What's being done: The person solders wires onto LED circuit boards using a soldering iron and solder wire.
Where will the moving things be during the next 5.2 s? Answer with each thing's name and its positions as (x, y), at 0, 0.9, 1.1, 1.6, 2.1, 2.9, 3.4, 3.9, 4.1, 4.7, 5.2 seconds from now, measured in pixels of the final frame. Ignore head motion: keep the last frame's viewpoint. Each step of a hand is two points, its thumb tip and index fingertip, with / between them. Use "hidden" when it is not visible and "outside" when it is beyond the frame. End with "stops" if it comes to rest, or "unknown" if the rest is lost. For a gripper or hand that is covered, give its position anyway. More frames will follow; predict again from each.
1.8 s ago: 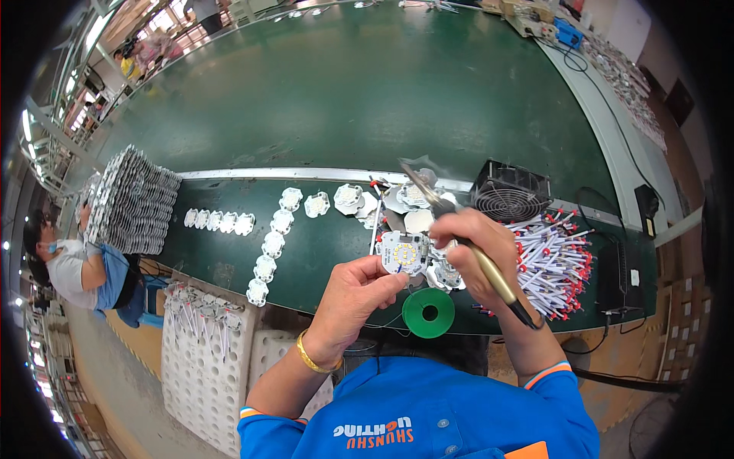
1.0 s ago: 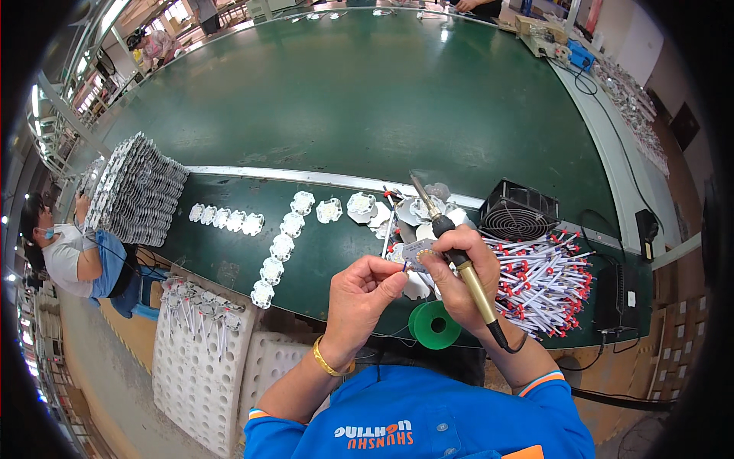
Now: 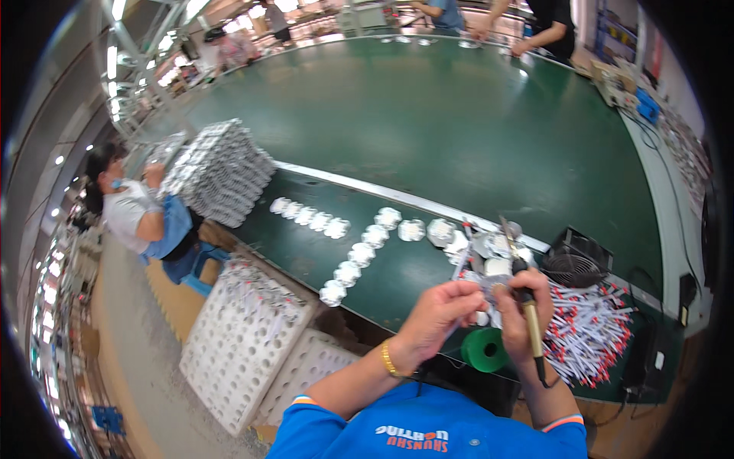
soldering iron with gold handle: (525, 296) (526, 292) (526, 298) (526, 297) (532, 303) (544, 313) (530, 315) (530, 313) (529, 310) (529, 312) (523, 311)
white LED circuit board: (495, 287) (498, 283) (500, 289) (494, 289) (501, 294) (493, 302) (500, 314) (496, 311) stops
left hand: (475, 296)/(480, 290) (484, 294)/(483, 289) (485, 294)/(483, 290) (475, 301)/(477, 293) (478, 302)/(481, 298) (474, 302)/(474, 300) (484, 314)/(484, 311) (480, 309)/(483, 303) (479, 308)/(482, 304) (479, 313)/(480, 303) (476, 314)/(474, 310)
right hand: (499, 290)/(513, 284) (503, 287)/(515, 285) (504, 290)/(517, 288) (498, 293)/(514, 284) (503, 299)/(521, 290) (503, 324)/(531, 302) (500, 314)/(521, 304) (503, 311)/(523, 300) (501, 311)/(520, 301) (500, 312)/(520, 300) (496, 314)/(513, 305)

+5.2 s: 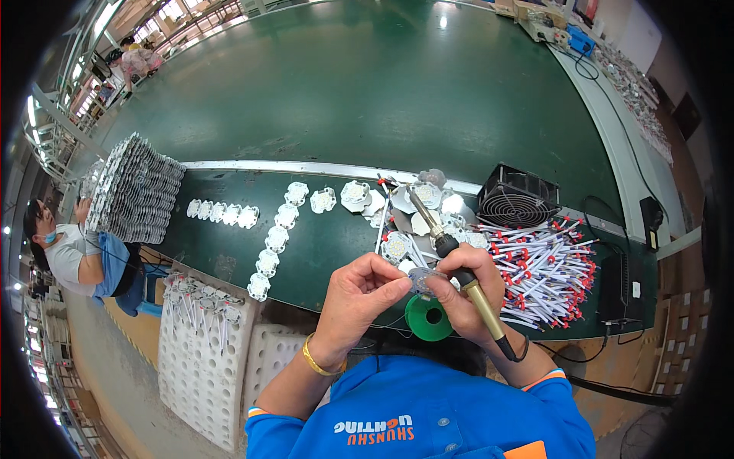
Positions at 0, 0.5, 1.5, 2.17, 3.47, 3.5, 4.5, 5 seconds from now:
soldering iron with gold handle: (461, 271) (461, 269) (496, 326) (492, 324) (459, 271) (458, 271) (499, 245) (493, 243)
white LED circuit board: (425, 281) (426, 280) (428, 287) (428, 289) (427, 281) (427, 281) (315, 291) (254, 311)
left hand: (406, 284)/(403, 279) (407, 283)/(409, 275) (402, 295)/(405, 288) (401, 296)/(404, 289) (404, 288)/(403, 277) (404, 287)/(402, 276) (296, 304)/(306, 299) (247, 325)/(250, 319)
right hand: (430, 279)/(446, 267) (429, 279)/(446, 260) (490, 340)/(491, 345) (484, 338)/(479, 342) (439, 273)/(447, 260) (438, 275)/(446, 262) (480, 244)/(477, 232) (480, 241)/(476, 229)

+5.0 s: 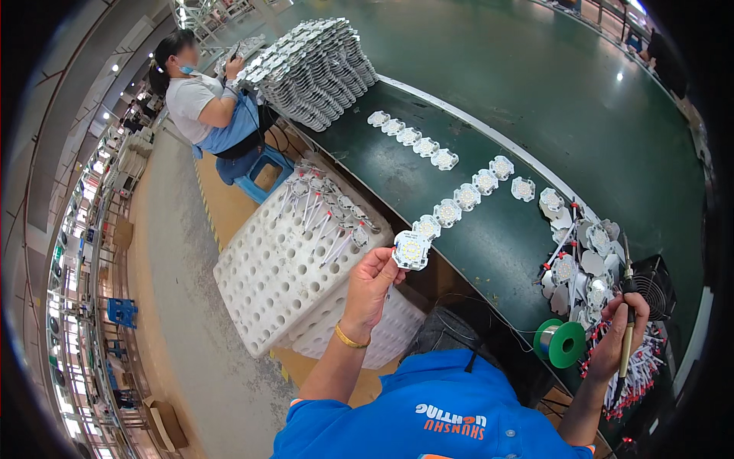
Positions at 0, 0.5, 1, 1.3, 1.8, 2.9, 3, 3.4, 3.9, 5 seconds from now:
soldering iron with gold handle: (631, 313) (631, 311) (618, 281) (613, 291) (610, 301) (647, 293) (645, 290) (652, 293) (647, 306) (629, 344)
white LED circuit board: (411, 250) (406, 248) (551, 242) (584, 274) (585, 285) (364, 213) (315, 219) (301, 193) (307, 193) hidden
white wire with red end: hidden (386, 288) (533, 244) (564, 273) (566, 281) (317, 233) (304, 231) (293, 209) hidden hidden
left hand: (395, 259)/(399, 255) (389, 259)/(395, 256) (528, 253)/(527, 255) (561, 279)/(558, 278) (561, 289)/(561, 285) (356, 230)/(355, 228) (311, 236)/(312, 233) (288, 209)/(290, 207) (301, 203)/(300, 201) (516, 201)/(522, 172)
right hand: (624, 306)/(627, 294) (623, 308)/(626, 296) (577, 292)/(611, 263) (575, 298)/(609, 274) (573, 305)/(607, 286) (630, 305)/(640, 280) (632, 298)/(640, 274) (639, 302)/(644, 279) (633, 312)/(641, 289) (615, 341)/(627, 331)

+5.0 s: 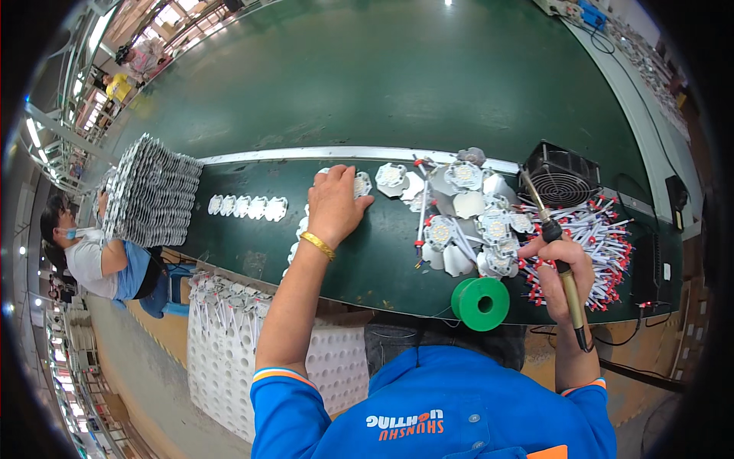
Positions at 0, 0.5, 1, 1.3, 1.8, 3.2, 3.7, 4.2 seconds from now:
soldering iron with gold handle: (560, 258) (545, 255) (517, 231) (526, 232) (522, 237) (509, 244) stops
white LED circuit board: (360, 184) (378, 210) (489, 236) (505, 239) (500, 243) (485, 244) stops
left hand: (363, 197)/(352, 168) (374, 210)/(365, 201) (436, 221)/(438, 205) (433, 244)/(427, 222) (434, 246)/(429, 224) (408, 234)/(417, 225) stops
right hand: (540, 266)/(546, 250) (523, 264)/(530, 245) (492, 247)/(503, 222) (501, 245)/(515, 220) (500, 248)/(511, 225) (489, 250)/(499, 231) stops

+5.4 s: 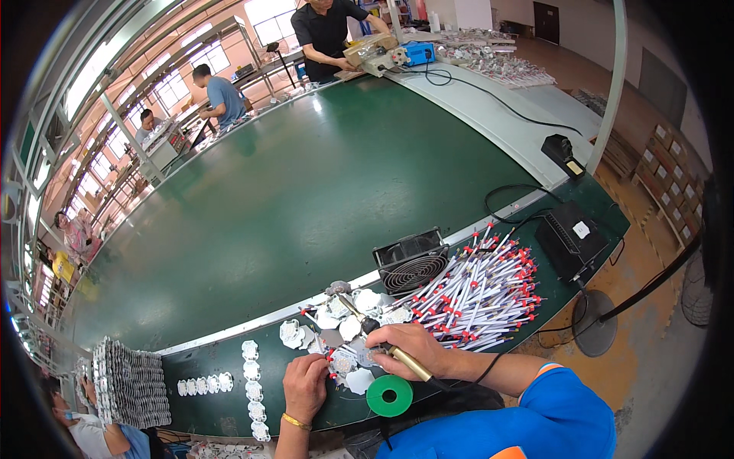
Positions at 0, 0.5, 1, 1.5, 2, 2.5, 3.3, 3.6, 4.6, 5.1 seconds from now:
white LED circuit board: (367, 353) (368, 352) (369, 351) (370, 350) (370, 351) (374, 353) (358, 355) stops
white wire with red end: (328, 356) (329, 356) (328, 354) (328, 354) (328, 353) (280, 353) (305, 377) (323, 377) (352, 369) (353, 369)
left hand: (326, 369)/(326, 364) (324, 369)/(325, 365) (324, 369)/(325, 363) (324, 368)/(325, 363) (324, 367)/(325, 361) (279, 356)/(274, 350) (306, 377)/(306, 365) (324, 380)/(325, 368) (349, 374)/(358, 366) (348, 374)/(361, 368)
right hand: (378, 356)/(370, 342) (377, 356)/(370, 340) (378, 354)/(372, 340) (380, 354)/(373, 340) (380, 355)/(374, 339) (381, 355)/(376, 339) (370, 358)/(366, 342) (363, 356)/(359, 339) (354, 354)/(353, 332) (358, 354)/(357, 333)

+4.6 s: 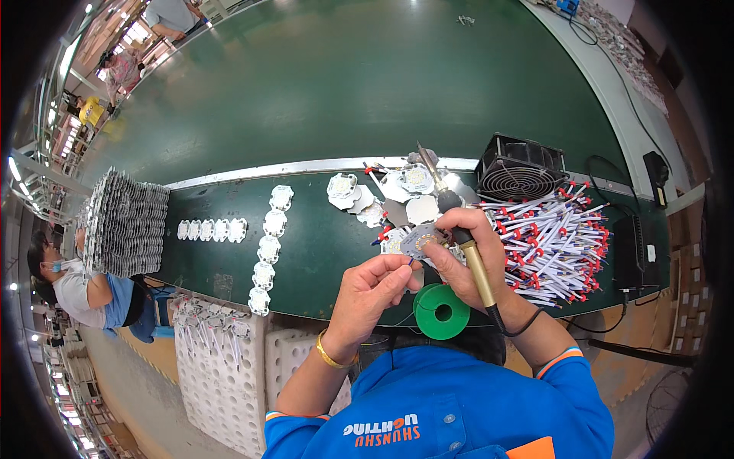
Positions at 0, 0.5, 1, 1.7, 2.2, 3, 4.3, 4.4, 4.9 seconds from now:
soldering iron with gold handle: (462, 235) (464, 238) (445, 259) (442, 232) (439, 239) (446, 234) (512, 328) (511, 333) (501, 335)
white LED circuit board: (422, 241) (424, 243) (413, 259) (407, 247) (408, 250) (401, 248) (399, 277) stops
white wire with red end: (411, 263) (412, 264) (403, 264) (392, 266) (399, 269) hidden (399, 300) stops
left hand: (406, 268)/(417, 262) (405, 267)/(419, 266) (401, 266)/(412, 263) (404, 267)/(401, 263) (403, 273)/(404, 269) (400, 267)/(402, 265) (402, 300)/(406, 294) stops
right hand: (428, 247)/(443, 218) (431, 248)/(446, 221) (425, 262)/(427, 251) (421, 251)/(424, 223) (417, 257)/(418, 232) (421, 259)/(428, 227) (540, 383)/(529, 327) (523, 367)/(516, 341) (499, 344)/(498, 351)

